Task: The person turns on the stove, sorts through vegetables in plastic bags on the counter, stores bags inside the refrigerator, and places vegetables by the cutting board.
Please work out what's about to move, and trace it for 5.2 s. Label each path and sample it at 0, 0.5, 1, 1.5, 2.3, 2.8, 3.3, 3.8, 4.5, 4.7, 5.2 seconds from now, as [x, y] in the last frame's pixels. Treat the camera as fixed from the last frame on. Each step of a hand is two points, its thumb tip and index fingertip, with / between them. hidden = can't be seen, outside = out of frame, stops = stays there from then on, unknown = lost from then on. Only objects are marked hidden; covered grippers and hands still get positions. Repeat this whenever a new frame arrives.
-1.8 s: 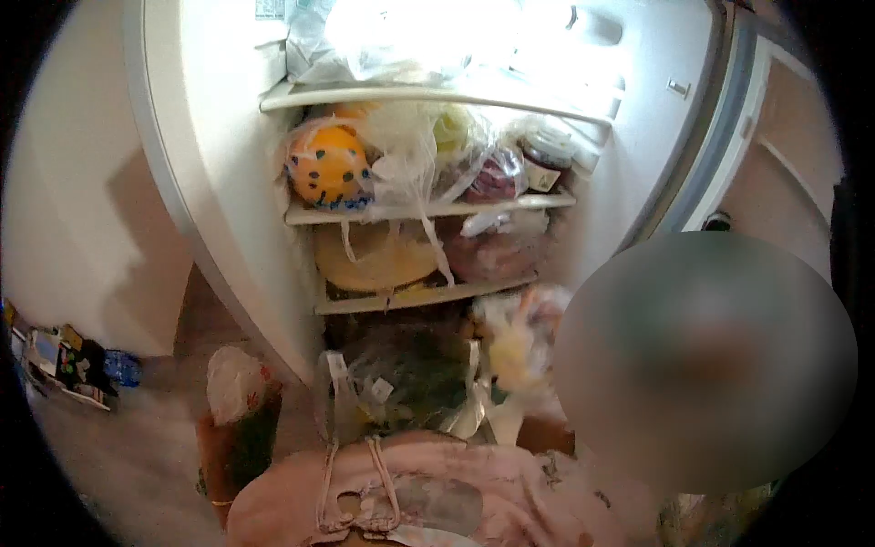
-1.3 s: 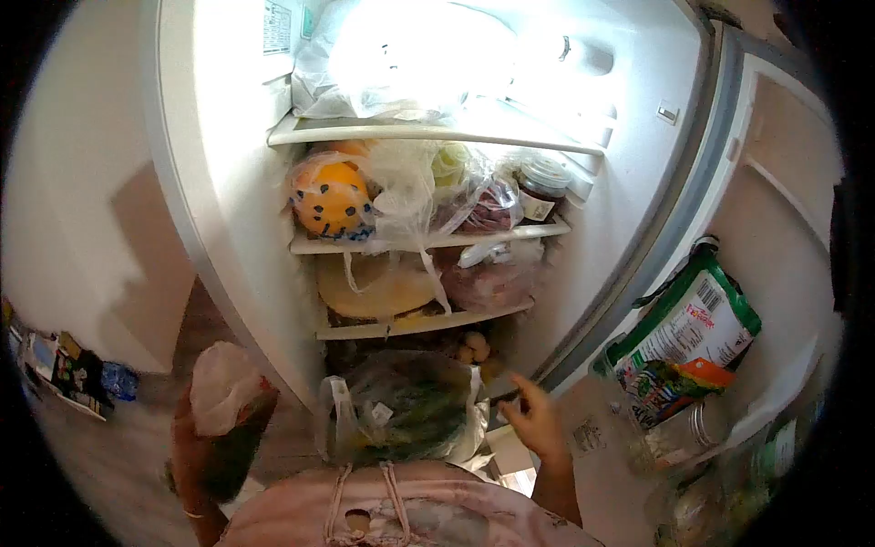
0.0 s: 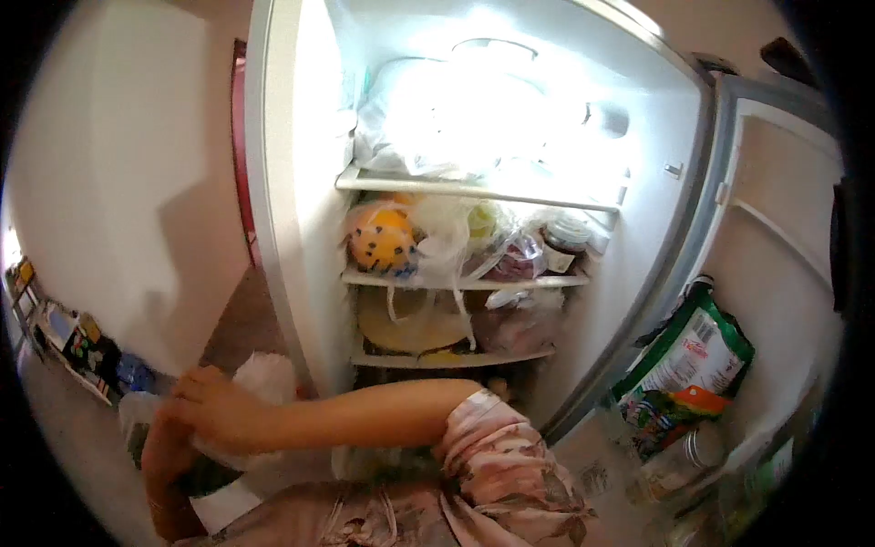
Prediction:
large clear bag of green beans and vegetables: [396, 462] [396, 462] [396, 462] [401, 425] [442, 439] [441, 446] [406, 459] [374, 445] [521, 129] [498, 124] [468, 122]
red-printed plastic bag bundle with leafy greens: [232, 424] [235, 446] [240, 456] [301, 454] [293, 452] [304, 462] [296, 467] [278, 466] [280, 461] [284, 451] [267, 418]
small dark metallic clip: hidden [201, 419] [213, 428] [302, 437] hidden hidden [295, 460] [278, 460] [276, 460] [278, 453] [259, 433]
left hand: [204, 437]/[200, 407] [204, 441]/[205, 422] [221, 454]/[219, 435] [295, 457]/[299, 444] [326, 469]/[321, 454] [319, 480]/[311, 462] [300, 481]/[298, 467] [275, 483]/[278, 465] [282, 479]/[277, 462] [283, 476]/[280, 458] [268, 466]/[263, 440]
right hand: [196, 429]/[175, 415] [524, 347]/[519, 325] [478, 478]/[497, 427] [386, 465]/[378, 425] [358, 464]/[350, 451] [360, 456]/[358, 441] [378, 431]/[382, 438] [503, 370]/[506, 375] outside outside outside

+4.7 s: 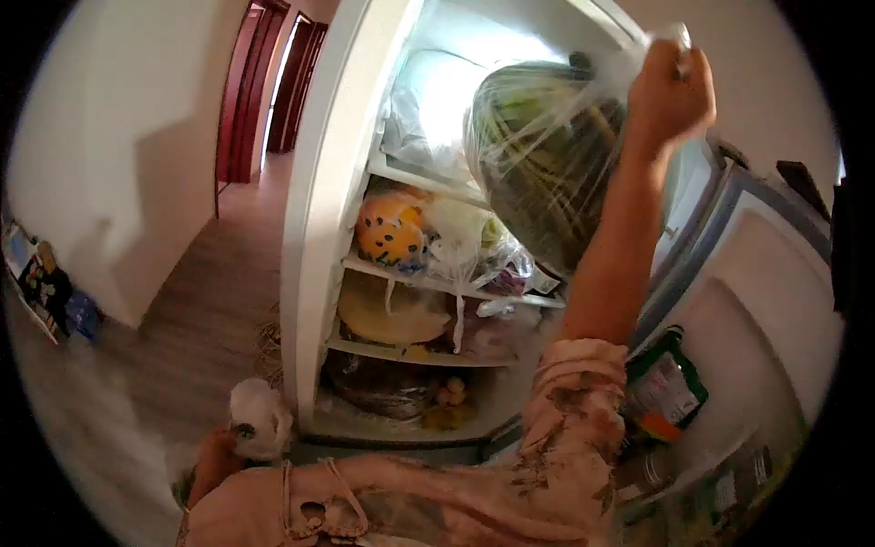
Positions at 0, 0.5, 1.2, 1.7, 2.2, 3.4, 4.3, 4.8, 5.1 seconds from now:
large clear bag of green beans and vegetables: [554, 161] [530, 151] [523, 146] [522, 145] [513, 141] hidden hidden hidden hidden
red-printed plastic bag bundle with leafy greens: [250, 431] [257, 404] [258, 431] [263, 457] [180, 466] [195, 523] [177, 489] [324, 546] outside
refrigerator door: [725, 383] [725, 383] [725, 383] [725, 383] [725, 383] [628, 511] [458, 442] [387, 414] [387, 414]
small dark metallic clip: [243, 432] [248, 420] [211, 462] [186, 466] [120, 451] [153, 482] [181, 479] [322, 539] outside
left hand: [248, 456]/[245, 438] [257, 456]/[253, 428] outside/[230, 512] [209, 509]/[195, 475] [131, 478]/[128, 462] [159, 505]/[164, 495] [173, 490]/[178, 483] [309, 546]/[317, 542] outside
right hand: [666, 42]/[667, 63] [591, 36]/[603, 53] [520, 160]/[565, 130] [499, 130]/[555, 111] [476, 184]/[533, 147] unknown

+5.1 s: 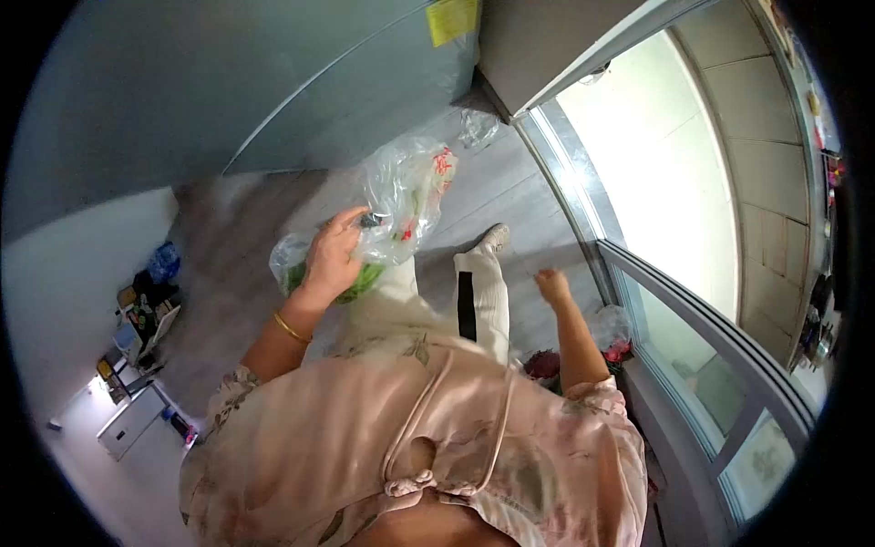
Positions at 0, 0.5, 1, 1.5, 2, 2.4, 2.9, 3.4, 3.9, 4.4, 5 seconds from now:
red-printed plastic bag bundle with leafy greens: [383, 222] [466, 169] [445, 178] [480, 156] [508, 146] [577, 127] [792, 97] hidden hidden hidden hidden
small crumpled clear plastic bag: [477, 129] [477, 129] [475, 130] [577, 182] [581, 24] [590, 29] [590, 29] hidden hidden hidden hidden
small dark metallic clip: [370, 219] [443, 183] [428, 190] [456, 166] [482, 168] [553, 147] [789, 91] hidden hidden hidden hidden
left hand: [352, 243]/[350, 241] [445, 196]/[448, 188] [434, 205]/[434, 195] [454, 183]/[461, 174] [476, 185]/[484, 171] [538, 165]/[545, 146] [786, 100]/[788, 94] unknown
right hand: [533, 270]/[538, 268] [490, 170]/[493, 167] [479, 153]/[481, 151] [557, 167]/[568, 162] [589, 51]/[593, 40] [586, 83]/[581, 78] unknown

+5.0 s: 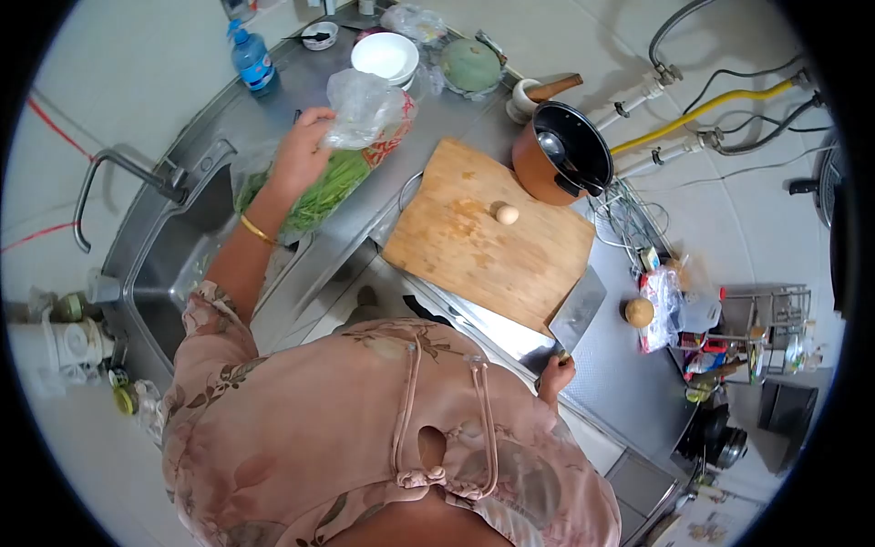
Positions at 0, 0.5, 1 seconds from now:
red-printed plastic bag bundle with leafy greens: [335, 157] [461, 157] [654, 356]
steel cleaver: [576, 315] [602, 303] [603, 345]
left hand: [327, 145]/[338, 131] [393, 144]/[416, 125] [645, 353]/[654, 352]
right hand: [557, 357]/[561, 355] [582, 343]/[586, 341] [635, 352]/[639, 341]

